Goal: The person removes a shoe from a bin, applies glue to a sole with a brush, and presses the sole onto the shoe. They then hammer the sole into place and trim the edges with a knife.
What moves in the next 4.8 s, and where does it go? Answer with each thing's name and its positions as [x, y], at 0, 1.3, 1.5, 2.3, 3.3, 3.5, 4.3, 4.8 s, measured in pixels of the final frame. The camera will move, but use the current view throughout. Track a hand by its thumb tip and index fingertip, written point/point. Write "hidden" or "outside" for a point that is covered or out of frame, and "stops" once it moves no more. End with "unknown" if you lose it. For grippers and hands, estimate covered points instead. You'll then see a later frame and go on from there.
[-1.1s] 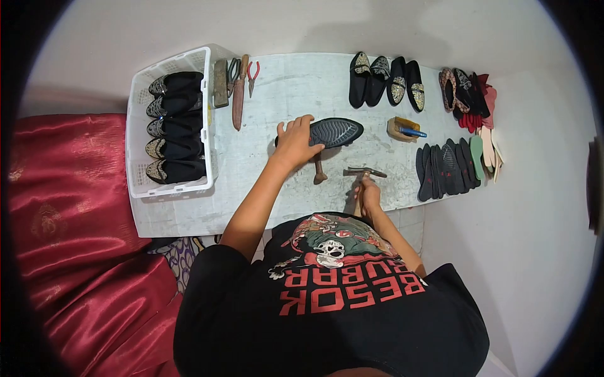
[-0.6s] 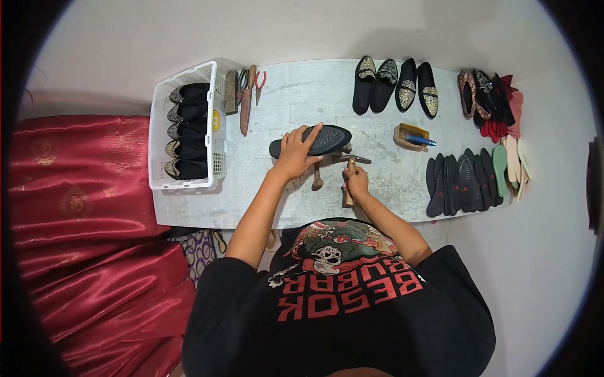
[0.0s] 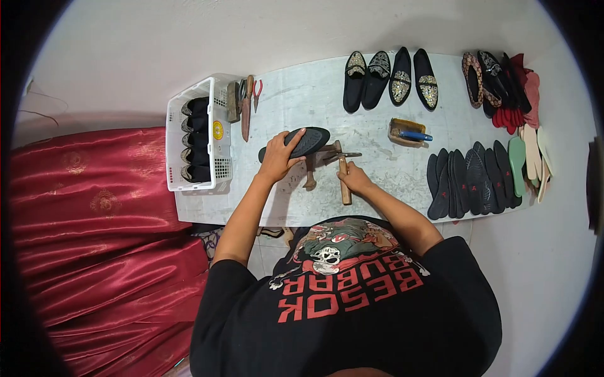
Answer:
black loafer with gold patterned top: [296, 144] [319, 136] [312, 131] [332, 168] [305, 191] [291, 193] [246, 166] [265, 180]
left hand: [305, 159]/[303, 129] [297, 156]/[297, 129] [289, 147]/[292, 124] [307, 172]/[323, 183] [289, 191]/[329, 202] [269, 183]/[310, 190] [231, 162]/[256, 159] [236, 164]/[264, 159]
right hand: [337, 172]/[346, 165] [349, 123]/[351, 118] [337, 113]/[339, 108] [351, 116]/[344, 115] [316, 148]/[297, 148] [290, 155]/[281, 149] [237, 174]/[249, 155] [264, 182]/[267, 168]

